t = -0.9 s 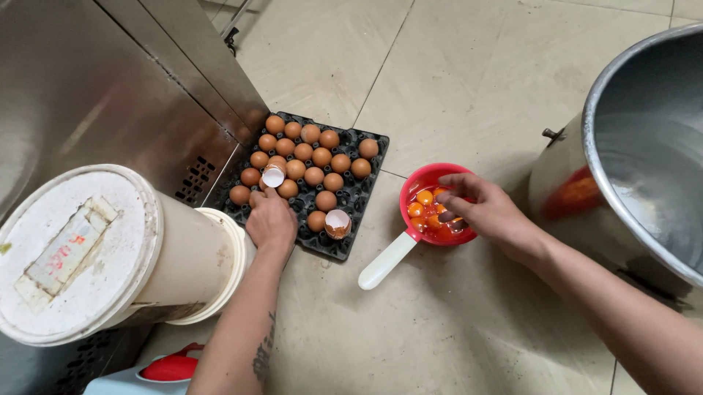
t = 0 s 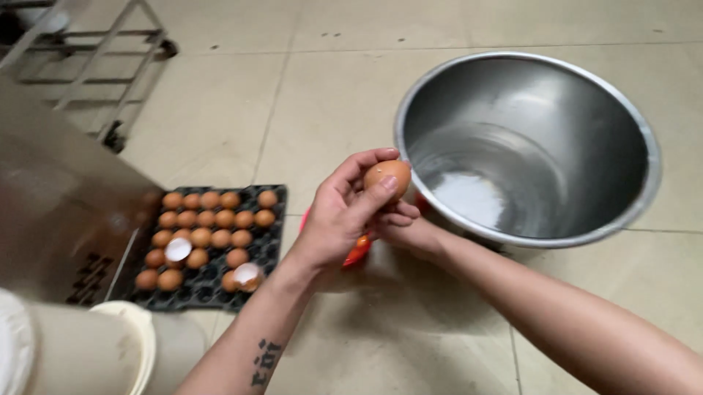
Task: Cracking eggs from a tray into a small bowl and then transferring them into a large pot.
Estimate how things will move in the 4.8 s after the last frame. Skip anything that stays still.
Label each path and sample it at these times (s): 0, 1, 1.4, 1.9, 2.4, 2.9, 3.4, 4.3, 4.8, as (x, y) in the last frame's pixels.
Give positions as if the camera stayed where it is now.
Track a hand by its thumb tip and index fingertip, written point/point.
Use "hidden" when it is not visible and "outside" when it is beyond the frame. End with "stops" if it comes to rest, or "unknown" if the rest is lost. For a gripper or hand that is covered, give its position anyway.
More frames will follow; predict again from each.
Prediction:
brown egg: (388, 177) (454, 183) (455, 188) (341, 213) (331, 213) (332, 216) (333, 219) (331, 221) (322, 208)
left hand: (388, 182)/(397, 155) (450, 213)/(469, 185) (452, 221)/(470, 190) (338, 206)/(347, 192) (330, 221)/(321, 200) (333, 223)/(324, 202) (334, 226)/(326, 204) (325, 228)/(324, 204) (304, 228)/(316, 201)
right hand: (367, 224)/(359, 213) (392, 218)/(380, 205) (398, 222)/(387, 208) (364, 210)/(356, 192) (337, 221)/(333, 203) (335, 227)/(337, 207) (337, 227)/(340, 208) (345, 228)/(344, 210) (349, 231)/(332, 211)

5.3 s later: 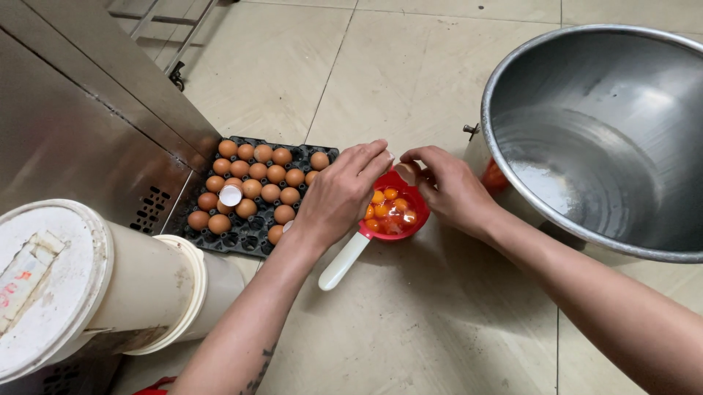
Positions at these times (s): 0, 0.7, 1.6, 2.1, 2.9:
brown egg: (398, 171) (392, 175) (289, 223) (292, 229) (268, 222)
stack of empty eggshells: (289, 228) (289, 228) (289, 228) (289, 228) (274, 228)
left hand: (370, 180)/(386, 155) (375, 187)/(374, 156) (293, 228)/(283, 207) (300, 255)/(278, 213) (296, 231)/(267, 215)
right hand: (414, 176)/(406, 159) (420, 181)/(411, 165) (409, 192)/(396, 170) (404, 190)/(400, 174) (399, 195)/(395, 183)

